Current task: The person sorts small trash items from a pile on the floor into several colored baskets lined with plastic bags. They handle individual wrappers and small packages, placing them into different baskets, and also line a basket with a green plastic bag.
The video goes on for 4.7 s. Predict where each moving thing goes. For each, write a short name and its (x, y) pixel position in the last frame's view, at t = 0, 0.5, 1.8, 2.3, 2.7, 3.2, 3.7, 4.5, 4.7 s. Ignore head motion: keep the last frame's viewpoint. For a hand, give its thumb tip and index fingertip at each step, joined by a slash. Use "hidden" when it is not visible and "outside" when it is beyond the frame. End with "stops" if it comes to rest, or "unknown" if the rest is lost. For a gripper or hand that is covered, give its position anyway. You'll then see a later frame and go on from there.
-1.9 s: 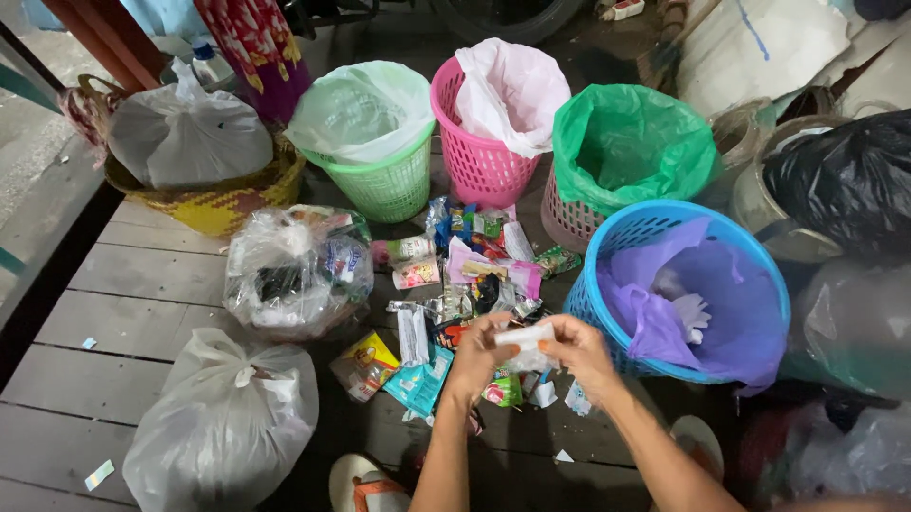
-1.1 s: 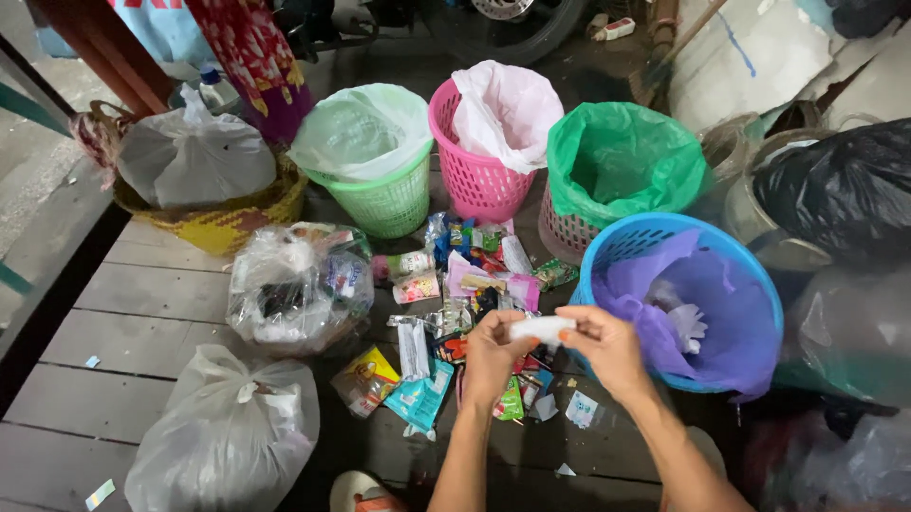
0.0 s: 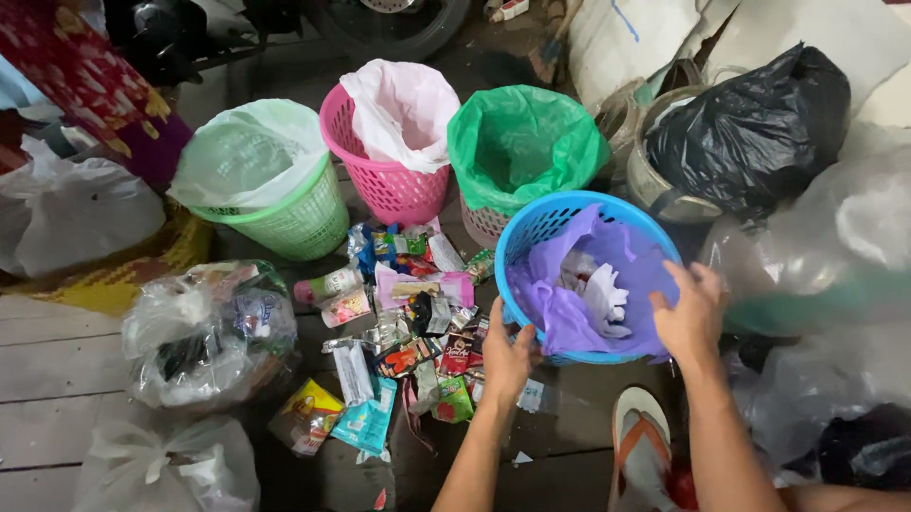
blue plastic basket: (591, 279) (613, 276) stops
purple plastic bag liner: (595, 287) (616, 289) (608, 292) stops
white and blue paper scrap: (530, 395) (530, 395) (530, 395) (528, 398) (503, 390) (564, 276) hidden hidden hidden
left hand: (535, 326)/(502, 293) (541, 278)/(526, 268) (439, 385)/(439, 379) (465, 429)/(467, 409) (469, 411)/(478, 394) (515, 338)/(518, 310) (506, 339)/(508, 318) (445, 445)/(462, 406) (446, 446)/(452, 404)
right hand: (657, 292)/(668, 264) (668, 333)/(677, 327) (504, 357)/(494, 353) (534, 411)/(538, 386) (512, 401)/(522, 395) (582, 284)/(574, 278) (610, 289)/(614, 263) (520, 423)/(490, 394) (513, 412)/(493, 384)

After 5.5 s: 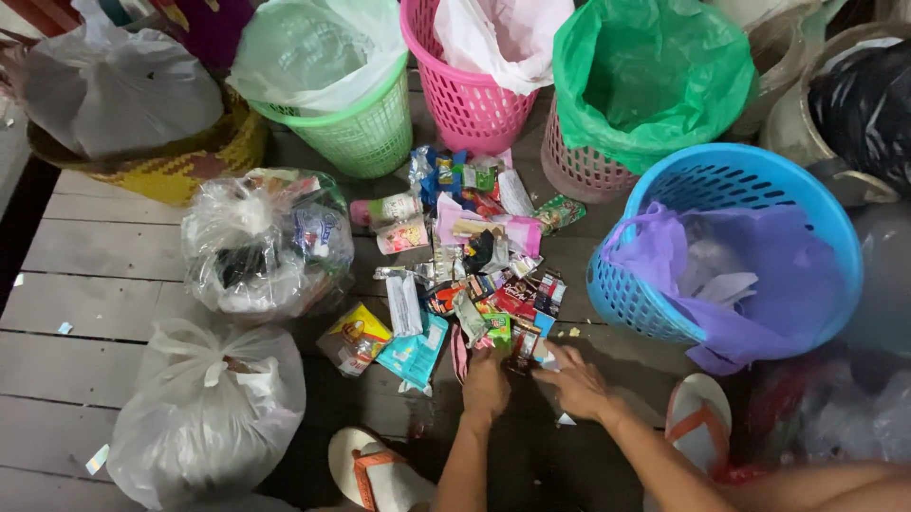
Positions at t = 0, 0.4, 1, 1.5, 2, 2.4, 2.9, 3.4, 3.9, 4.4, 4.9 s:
blue and cream card: (542, 333) (542, 333) (523, 316) (529, 323) (535, 334) (540, 326) (543, 323) (541, 322) (534, 314) stops
left hand: (497, 375)/(510, 356) (492, 378)/(501, 359) (512, 328)/(509, 306) (530, 324)/(526, 314) (528, 316)/(525, 309) (529, 326)/(515, 283) (534, 317)/(536, 304) (533, 324)/(538, 311) (531, 325)/(518, 294) (536, 320)/(535, 311) (529, 312)/(532, 305)
right hand: (563, 390)/(537, 376) (556, 382)/(534, 353) (543, 324)/(543, 314) (540, 315)/(542, 282) (544, 314)/(542, 308) (556, 320)/(542, 329) (549, 316)/(546, 299) (559, 313)/(535, 319) (551, 323)/(539, 300) (546, 316)/(543, 303) (550, 312)/(547, 296)

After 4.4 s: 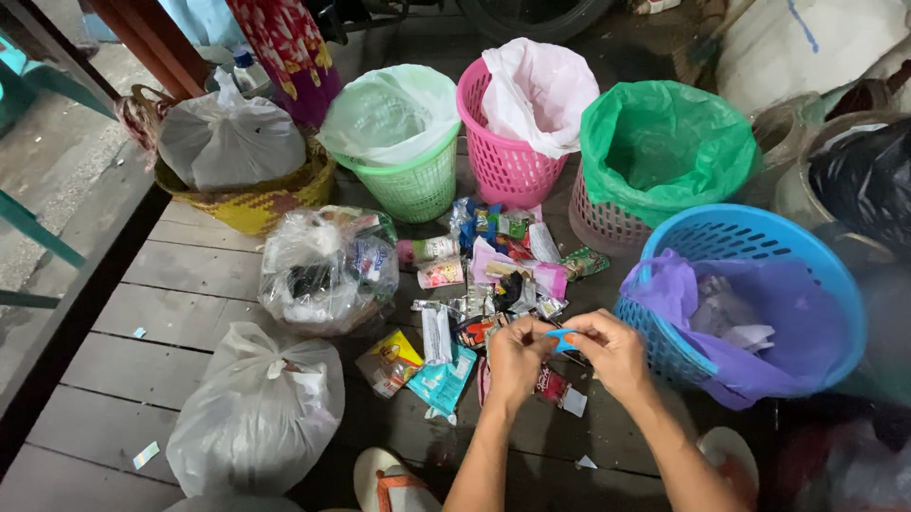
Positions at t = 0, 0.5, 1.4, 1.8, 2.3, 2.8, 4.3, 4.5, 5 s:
blue and cream card: (561, 340) (560, 334) (651, 307) (733, 331) hidden hidden hidden hidden hidden
small white and green wrapper: (495, 349) (495, 349) (495, 349) (495, 349) (495, 349) (495, 349) (558, 360) (556, 361) (562, 344)
left hand: (558, 340)/(557, 332) (552, 330)/(555, 324) (626, 327)/(635, 291) (704, 360)/(725, 315) (560, 312)/(571, 302) (505, 400)/(508, 380) (549, 357)/(554, 349) (543, 360)/(548, 350) (550, 350)/(556, 343)
right hand: (567, 337)/(564, 324) (571, 335)/(569, 320) (666, 313)/(671, 299) (760, 328)/(775, 302) (634, 326)/(627, 307) (558, 372)/(546, 361) (571, 368)/(560, 349) (566, 361)/(557, 350) (572, 351)/(573, 344)

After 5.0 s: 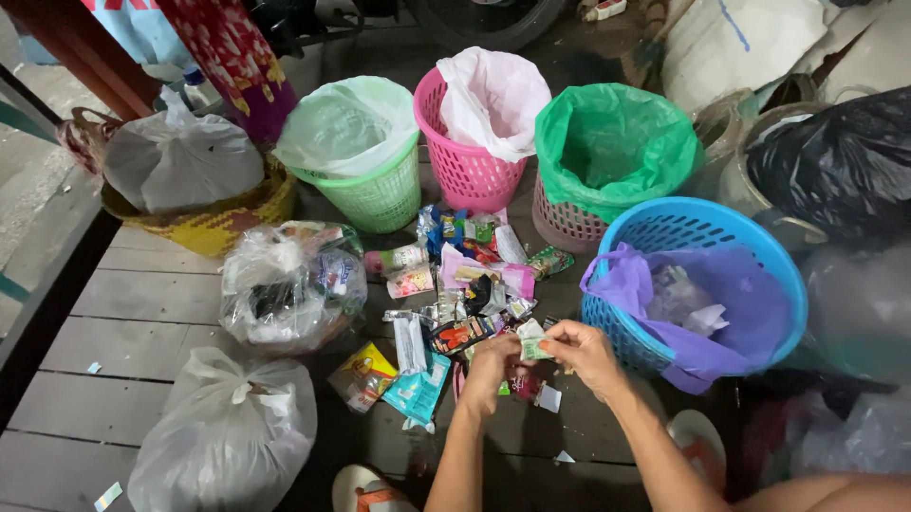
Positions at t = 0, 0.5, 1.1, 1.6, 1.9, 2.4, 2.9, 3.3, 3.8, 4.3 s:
small white and green wrapper: (532, 341) (541, 344) (635, 318) (694, 304) hidden hidden hidden hidden hidden hidden
pink wrapper strip: (458, 380) (458, 380) (458, 380) (458, 380) (458, 380) (458, 380) (471, 359) (514, 373) (557, 381) (555, 380)
left hand: (522, 348)/(527, 340) (536, 348)/(538, 336) (618, 332)/(626, 317) (657, 319)/(672, 292) (617, 311)/(629, 299) (472, 342)/(477, 337) (482, 399)/(480, 367) (524, 368)/(517, 367) (546, 355)/(547, 356) (546, 349)/(545, 347)
right hand: (542, 347)/(543, 341) (550, 343)/(545, 332) (637, 321)/(637, 310) (700, 312)/(703, 295) (693, 308)/(696, 287) (536, 340)/(527, 326) (512, 373)/(504, 364) (527, 348)/(530, 340) (557, 347)/(547, 340) (554, 341)/(542, 340)

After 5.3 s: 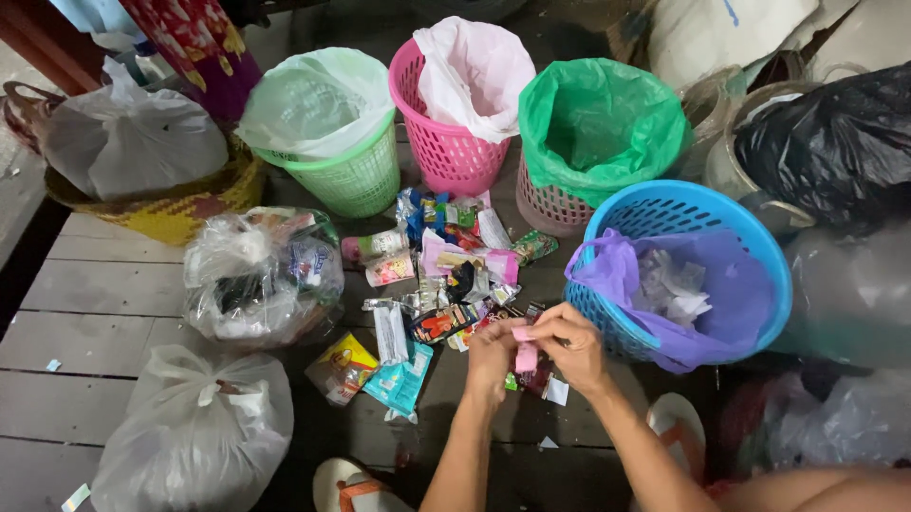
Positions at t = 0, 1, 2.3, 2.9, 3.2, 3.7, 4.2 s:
green candy wrapper: (510, 380) (510, 380) (510, 380) (510, 380) (510, 380) (503, 339) (493, 343)
dark red sachet: (535, 380) (535, 380) (535, 380) (535, 380) (531, 368) (550, 340) hidden
left hand: (520, 331)/(526, 320) (527, 329)/(531, 317) (600, 297)/(617, 290) (481, 329)/(487, 325) (491, 381)/(499, 370) (487, 367)/(492, 357) (492, 357)/(480, 336)
right hand: (530, 333)/(523, 334) (544, 327)/(540, 323) (676, 295)/(682, 275) (538, 350)/(529, 338) (534, 402)/(518, 387) (539, 362)/(542, 343) (514, 346)/(515, 334)

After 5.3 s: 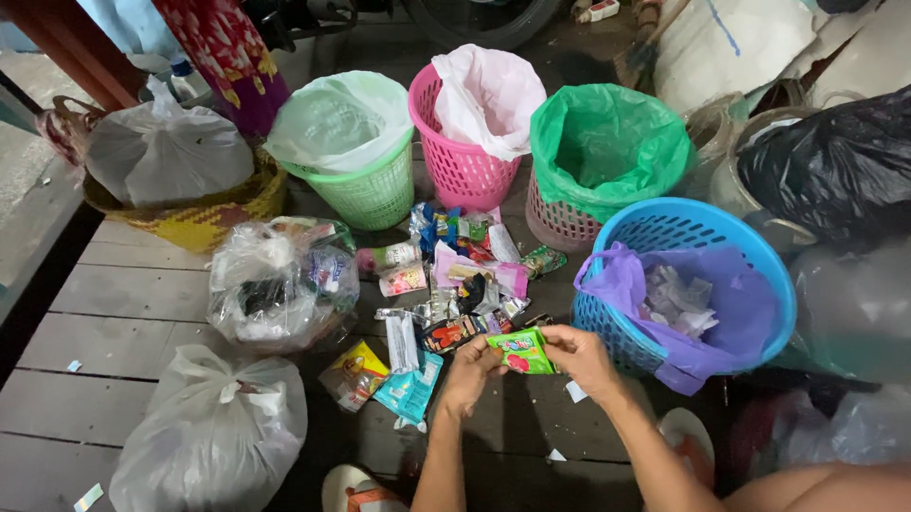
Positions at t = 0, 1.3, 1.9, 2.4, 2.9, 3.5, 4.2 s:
left hand: (505, 346)/(510, 339) (513, 341)/(505, 336) (514, 344)/(514, 330) (505, 336)/(512, 320) (514, 349)/(509, 321) (513, 350)/(504, 322) (519, 352)/(520, 337)

